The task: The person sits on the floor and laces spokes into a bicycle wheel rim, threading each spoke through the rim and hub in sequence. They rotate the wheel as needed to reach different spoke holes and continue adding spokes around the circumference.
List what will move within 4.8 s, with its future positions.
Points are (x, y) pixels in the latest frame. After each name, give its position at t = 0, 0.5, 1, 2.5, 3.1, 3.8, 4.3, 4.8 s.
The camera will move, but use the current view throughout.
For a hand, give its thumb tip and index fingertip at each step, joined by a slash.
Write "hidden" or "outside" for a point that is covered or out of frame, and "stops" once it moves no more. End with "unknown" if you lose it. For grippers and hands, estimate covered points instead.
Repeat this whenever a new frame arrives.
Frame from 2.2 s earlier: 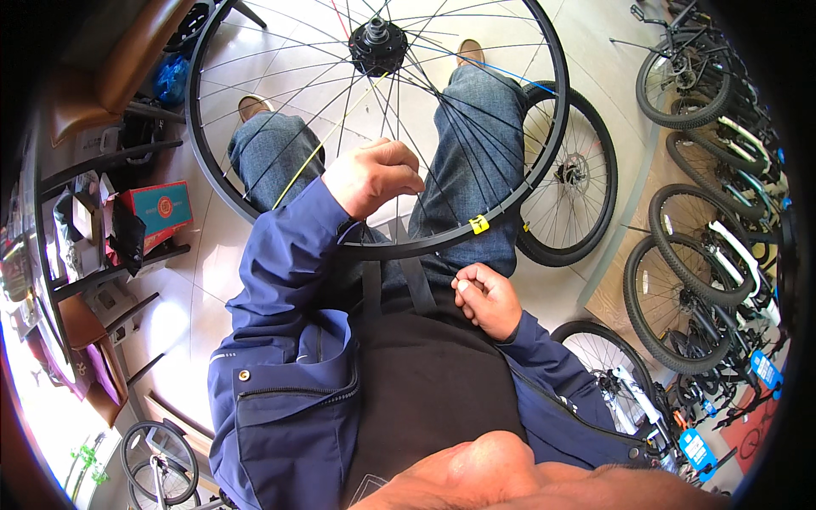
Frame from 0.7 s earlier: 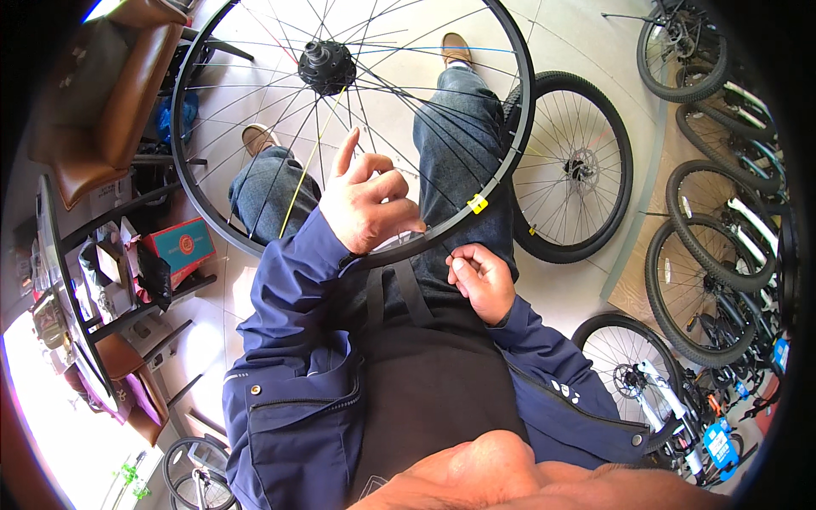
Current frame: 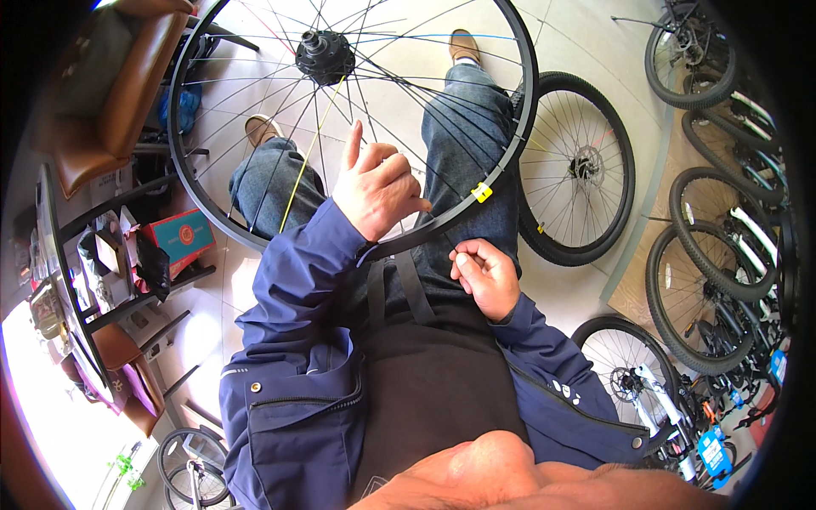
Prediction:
left hand: (418, 211)/(409, 195) (422, 205)/(411, 192) (422, 206)/(422, 196) (420, 213)/(416, 195) (413, 206)/(409, 193) (414, 205)/(408, 192) (419, 216)/(430, 207) (426, 221)/(438, 212)

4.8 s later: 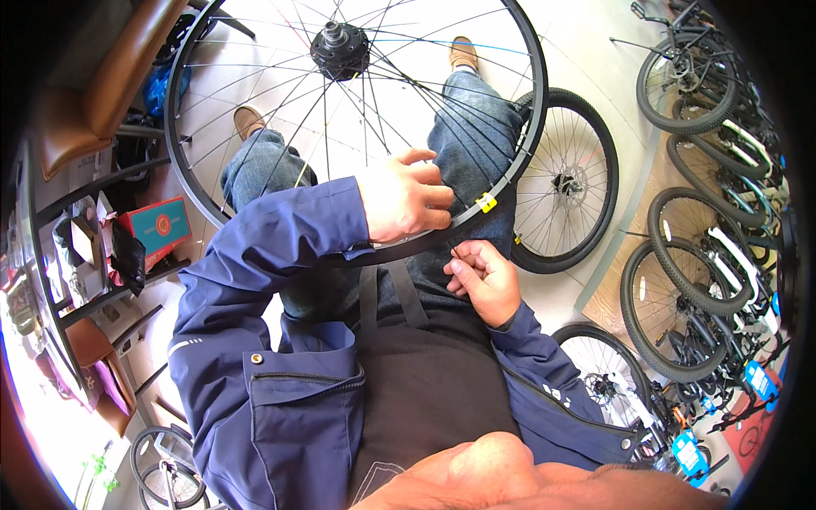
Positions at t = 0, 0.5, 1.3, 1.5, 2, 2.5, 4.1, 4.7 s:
thin black spoke nipple tool: (456, 255) (454, 248) (451, 244) (449, 245) (452, 240) stops
right hand: (456, 260)/(451, 253) (455, 254)/(448, 252) (455, 246)/(450, 248) stops

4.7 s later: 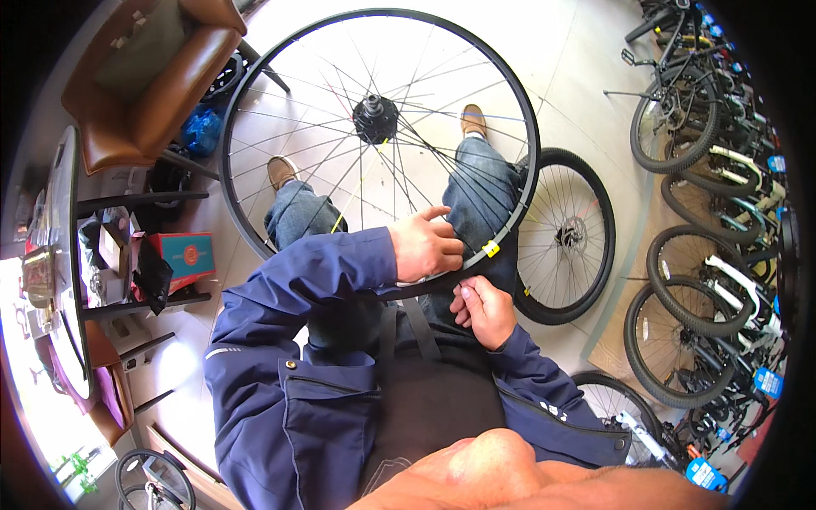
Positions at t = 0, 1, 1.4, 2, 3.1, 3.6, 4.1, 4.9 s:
thin black spoke nipple tool: (460, 284) (461, 292) (461, 292) (473, 282) (464, 253) (436, 256) stops
left hand: (438, 269)/(451, 264) (433, 268)/(450, 265) (438, 267)/(450, 264) (442, 269)/(453, 264) (353, 178)/(350, 181) (349, 176)/(350, 179) (357, 184)/(357, 185) (344, 176)/(340, 172)
right hand: (462, 289)/(457, 291) (456, 302)/(464, 295) (460, 307)/(475, 301) (469, 301)/(473, 294) (450, 240)/(459, 233) (436, 251)/(442, 249) stops

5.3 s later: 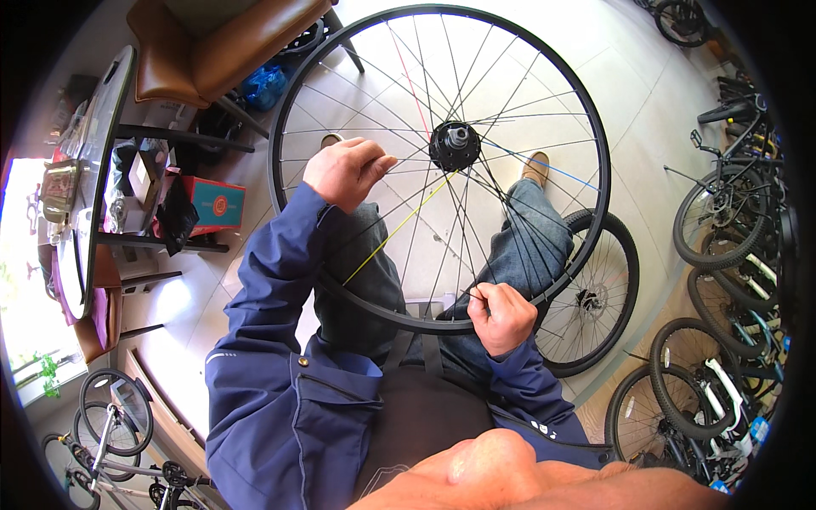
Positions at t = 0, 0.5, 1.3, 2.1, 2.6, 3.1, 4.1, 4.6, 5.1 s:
black spoked wheel rim with yellow sticker: (453, 150) (457, 146) (450, 152) (449, 165) stops
thin black spoke nipple tool: (474, 296) (487, 297) (466, 312) (535, 242) (513, 258) (551, 247) hidden hidden hidden
left hand: (389, 161)/(378, 159) (391, 163)/(376, 164) (398, 162)/(367, 166) (403, 177)/(375, 182) unknown
right hand: (475, 291)/(480, 290) (487, 290)/(493, 291) (465, 307)/(473, 300) (527, 245)/(534, 232) (514, 268)/(514, 258) (551, 252)/(551, 243) (506, 287)/(507, 280) (506, 293)/(506, 288) (571, 257)/(574, 250)

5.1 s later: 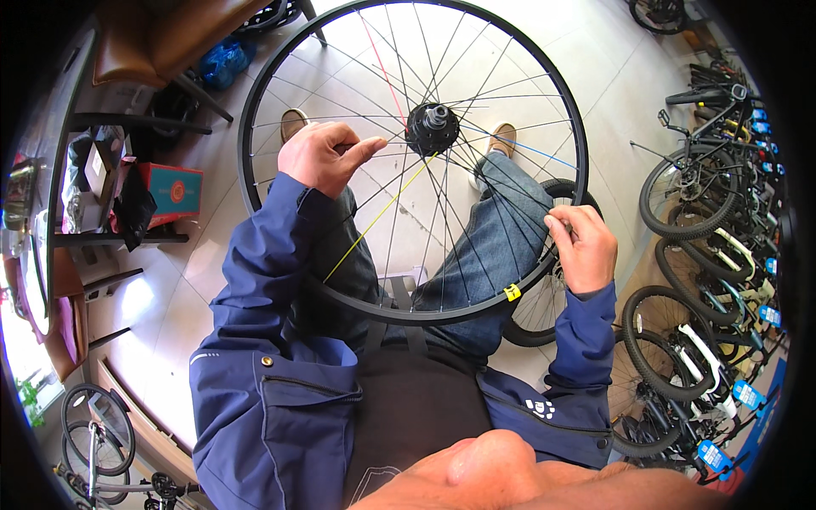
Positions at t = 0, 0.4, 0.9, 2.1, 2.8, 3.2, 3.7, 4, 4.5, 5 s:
black spoked wheel rim with yellow sticker: (431, 134) (430, 133) (429, 134) (430, 136) (430, 135) (431, 135) (431, 135) (432, 135) (440, 130) (447, 120)
right hand: (551, 223)/(554, 216) (508, 255)/(512, 249) (486, 192)/(482, 193) (490, 192)/(496, 186) (503, 194)/(494, 182) (504, 197)/(496, 189) (498, 204)/(497, 189) (507, 216)/(509, 199) (445, 233)/(461, 218) (502, 193)/(510, 179)

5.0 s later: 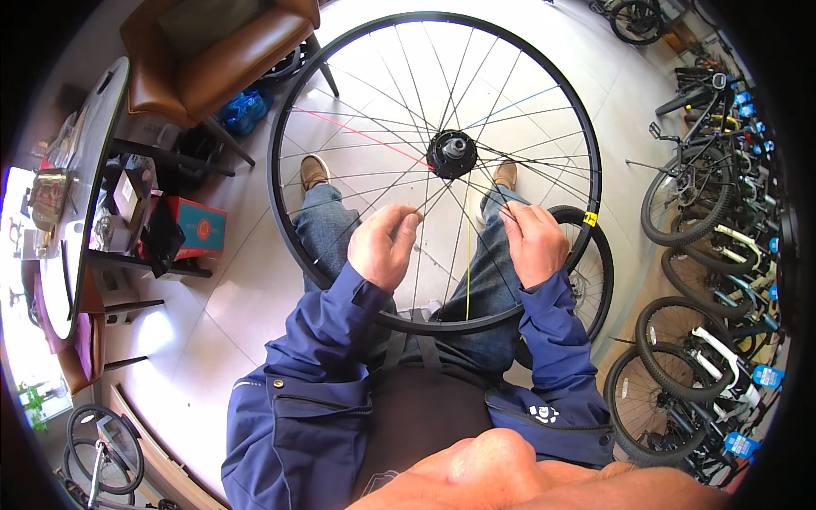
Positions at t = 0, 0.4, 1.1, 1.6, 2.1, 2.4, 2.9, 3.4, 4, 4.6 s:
black spoked wheel rim with yellow sticker: (450, 157) (446, 171) (443, 174) (445, 159) (437, 151) (439, 175) stops
left hand: (414, 218)/(414, 215) (411, 231)/(414, 225) (409, 238)/(408, 228) (397, 194)/(383, 206) (391, 158)/(355, 160) (401, 161)/(359, 150) (370, 175)/(361, 166) (421, 250)/(419, 252) (422, 253)/(421, 247) (418, 244)/(422, 246)
right hand: (503, 218)/(509, 204) (497, 226)/(501, 215) (493, 235)/(501, 221) (498, 254)/(514, 227) (523, 233)/(532, 216) (487, 255)/(495, 254) (481, 256)/(489, 256) (497, 252)/(503, 248) (473, 265)/(467, 261) (479, 262)/(473, 259)

